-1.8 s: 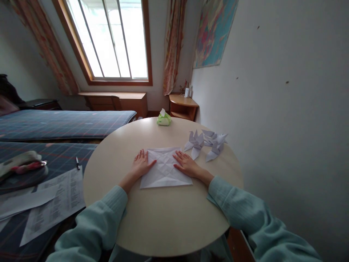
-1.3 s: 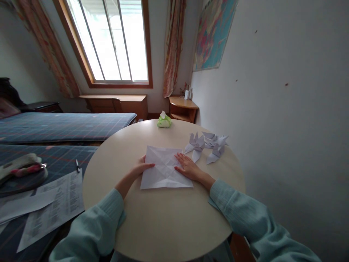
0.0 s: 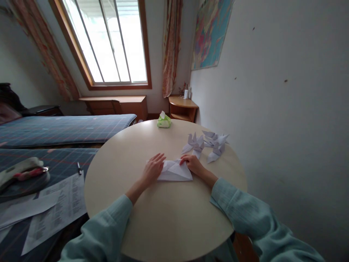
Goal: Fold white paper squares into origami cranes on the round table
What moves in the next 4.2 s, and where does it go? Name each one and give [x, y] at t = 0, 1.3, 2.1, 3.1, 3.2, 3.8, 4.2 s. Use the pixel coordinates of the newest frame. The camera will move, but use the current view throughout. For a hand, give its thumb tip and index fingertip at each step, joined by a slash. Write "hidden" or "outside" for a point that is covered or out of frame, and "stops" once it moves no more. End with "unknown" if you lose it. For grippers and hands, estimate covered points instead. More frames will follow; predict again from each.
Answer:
left hand: [161, 165]/[166, 160] [159, 170]/[158, 161] [158, 170]/[157, 161] [163, 166]/[167, 162] [163, 166]/[167, 162] [163, 166]/[166, 165] [163, 166]/[166, 166]
right hand: [187, 163]/[179, 165] [174, 174]/[174, 160] [177, 168]/[176, 157] [179, 169]/[178, 152] [179, 168]/[180, 151] [176, 168]/[177, 165] [178, 167]/[172, 161]

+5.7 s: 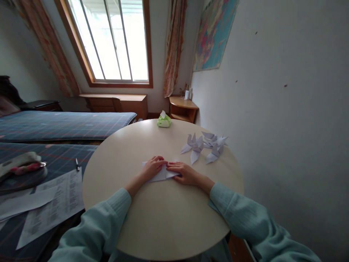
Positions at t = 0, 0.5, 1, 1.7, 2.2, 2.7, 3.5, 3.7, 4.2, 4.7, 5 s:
white origami paper square: [164, 172] [164, 172] [164, 173] [167, 171] [160, 185] [160, 179] [175, 171] [170, 157] [168, 165] [169, 168] [171, 169]
left hand: [162, 165]/[168, 162] [163, 166]/[169, 165] [161, 166]/[169, 165] [167, 168]/[168, 163] [167, 172]/[164, 166] [163, 163]/[163, 165] [166, 165]/[165, 166] [162, 158]/[161, 158] [160, 160]/[162, 161] [159, 166]/[164, 167] [164, 169]/[170, 167]

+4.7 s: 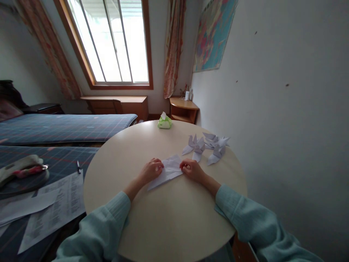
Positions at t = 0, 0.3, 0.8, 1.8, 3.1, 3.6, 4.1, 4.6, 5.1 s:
white origami paper square: [170, 170] [172, 171] [175, 169] [167, 174] [170, 174] [171, 172] [172, 173] [171, 171] [172, 160]
left hand: [160, 168]/[165, 169] [165, 171]/[171, 169] [165, 171]/[171, 169] [165, 168]/[171, 166] [164, 169]/[171, 167] [164, 169]/[170, 168] [173, 184]/[173, 165] [167, 175]/[173, 168] [161, 165]/[168, 155]
right hand: [184, 167]/[180, 169] [179, 165]/[180, 156] [180, 164]/[184, 151] [181, 176]/[172, 174] [193, 189]/[187, 176] [182, 167]/[178, 163] [176, 172]/[170, 165] [176, 172]/[171, 165] [183, 160]/[179, 150]

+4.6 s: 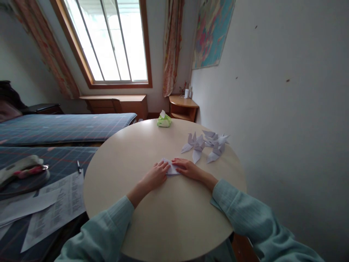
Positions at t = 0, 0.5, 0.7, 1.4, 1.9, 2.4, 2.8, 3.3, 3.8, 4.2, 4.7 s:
white origami paper square: [171, 169] [171, 158] [174, 160] [172, 165] [169, 171] [173, 166] [167, 176] [170, 182] [172, 176] [172, 173] [171, 173]
left hand: [167, 173]/[172, 166] [161, 164]/[168, 153] [164, 165]/[169, 154] [164, 160]/[170, 154] [164, 163]/[168, 159] [163, 168]/[170, 161] [166, 163]/[167, 157] [171, 165]/[170, 162] [169, 163]/[165, 169] [165, 164]/[165, 160] [164, 166]/[171, 161]
right hand: [176, 170]/[170, 163] [182, 158]/[178, 148] [172, 166]/[170, 157] [174, 160]/[172, 158] [175, 163]/[169, 159] [181, 163]/[174, 160] [175, 170]/[168, 168] [172, 167]/[172, 169] [173, 163]/[174, 164] [176, 164]/[176, 161] [177, 166]/[169, 161]

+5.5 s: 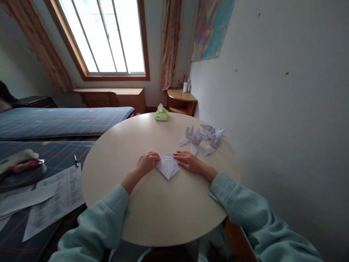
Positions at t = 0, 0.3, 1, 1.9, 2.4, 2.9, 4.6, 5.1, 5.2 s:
white origami paper square: [168, 165] [169, 166] [169, 166] [170, 166] [170, 166] [168, 161] [168, 159] stops
left hand: [158, 161]/[162, 161] [165, 178]/[168, 158] [165, 179]/[168, 158] [164, 166]/[168, 157] [162, 160]/[167, 156] [173, 175]/[178, 170] [178, 169]/[178, 164] unknown
right hand: [178, 164]/[172, 158] [178, 164]/[172, 158] [178, 164]/[172, 157] [177, 164]/[172, 157] [176, 162]/[171, 158] [178, 161]/[172, 159] [178, 165]/[179, 165] [179, 162]/[181, 163] [180, 160]/[182, 161]

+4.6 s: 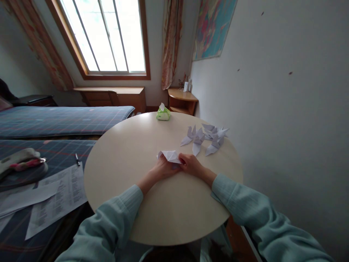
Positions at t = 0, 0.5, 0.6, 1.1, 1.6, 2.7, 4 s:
right hand: [180, 163]/[181, 164] [182, 161]/[183, 162] [183, 158]/[184, 159] [182, 154]/[188, 155] [181, 160]/[177, 158] [177, 156]/[175, 154] [178, 156]/[178, 150]

